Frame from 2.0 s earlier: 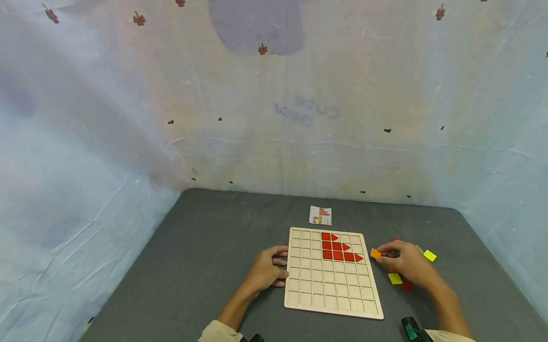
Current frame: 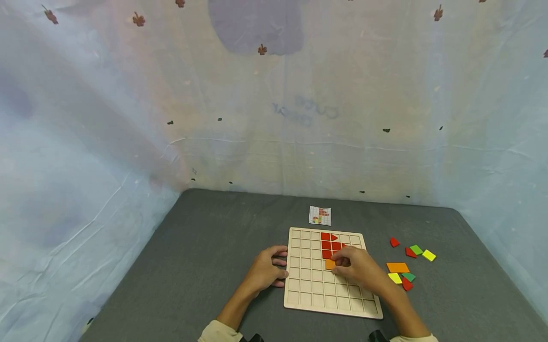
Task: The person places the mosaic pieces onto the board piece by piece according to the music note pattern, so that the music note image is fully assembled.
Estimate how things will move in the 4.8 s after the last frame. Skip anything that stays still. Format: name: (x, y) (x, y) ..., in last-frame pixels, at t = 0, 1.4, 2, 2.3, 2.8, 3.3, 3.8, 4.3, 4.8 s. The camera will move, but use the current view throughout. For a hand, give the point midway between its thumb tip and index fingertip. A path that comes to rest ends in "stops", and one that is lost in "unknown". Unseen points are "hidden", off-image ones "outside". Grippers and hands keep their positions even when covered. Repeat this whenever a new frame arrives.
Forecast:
right hand: (328, 268) (336, 259) (371, 247) (387, 246) (409, 247) (415, 251) (415, 253) stops

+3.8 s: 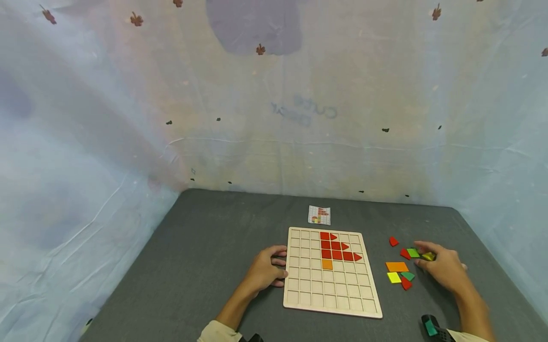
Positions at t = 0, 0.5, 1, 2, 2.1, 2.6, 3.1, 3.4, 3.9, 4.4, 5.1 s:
light green square tile: (413, 253) (413, 256) (412, 253) (375, 247) (369, 249) (350, 254) (339, 260) (334, 265) (330, 274) stops
right hand: (414, 252) (413, 258) (412, 256) (372, 252) (366, 253) (347, 259) (336, 265) (330, 270) (327, 276) (327, 277) (339, 267)

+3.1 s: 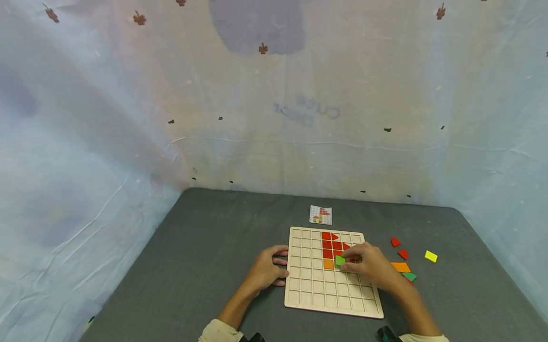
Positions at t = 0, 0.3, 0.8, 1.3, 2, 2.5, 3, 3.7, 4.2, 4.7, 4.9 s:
light green square tile: (340, 260) (335, 265) (331, 274) stops
right hand: (337, 265) (332, 270) (328, 276) (328, 277) (341, 267) (366, 257) (381, 257) (392, 264) (389, 263) stops

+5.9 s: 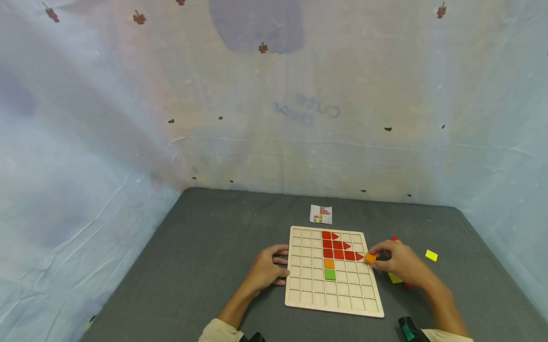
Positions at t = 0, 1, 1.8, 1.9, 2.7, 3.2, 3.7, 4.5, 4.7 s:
orange square tile: (370, 258) (344, 270) (333, 280) (332, 281) (330, 286) stops
right hand: (367, 262) (340, 273) (329, 283) (329, 285) (328, 290) (330, 286) (341, 272) (379, 254) (386, 253)

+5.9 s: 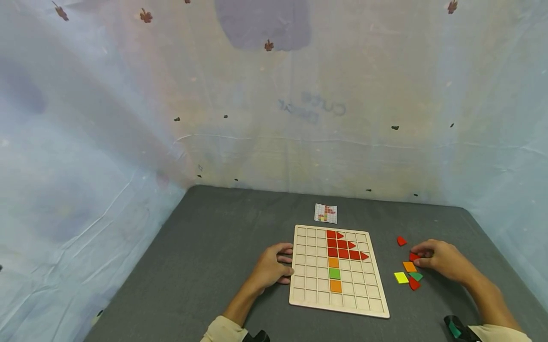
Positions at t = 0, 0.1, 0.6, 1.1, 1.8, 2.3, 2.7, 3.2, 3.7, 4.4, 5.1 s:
red quarter-circle tile: (414, 256) (413, 256) (412, 256) (394, 261) (361, 276) (343, 288) (338, 295) stops
right hand: (411, 258) (411, 258) (409, 258) (390, 265) (355, 278) (338, 290) (330, 299) (332, 301) (332, 299) (340, 286) (369, 275)

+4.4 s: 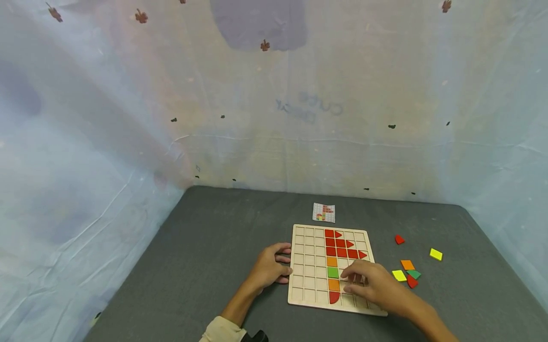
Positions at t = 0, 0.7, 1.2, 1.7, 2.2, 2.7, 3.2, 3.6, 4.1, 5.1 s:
yellow square tile: (436, 255) (436, 255) (436, 255) (436, 255) (436, 255) (435, 254) (435, 255) (432, 258) (416, 260) (374, 267)
right hand: (339, 285) (367, 274) (398, 261) (423, 252) (432, 250) (436, 257) (435, 258) (431, 260) (415, 264) (371, 272)

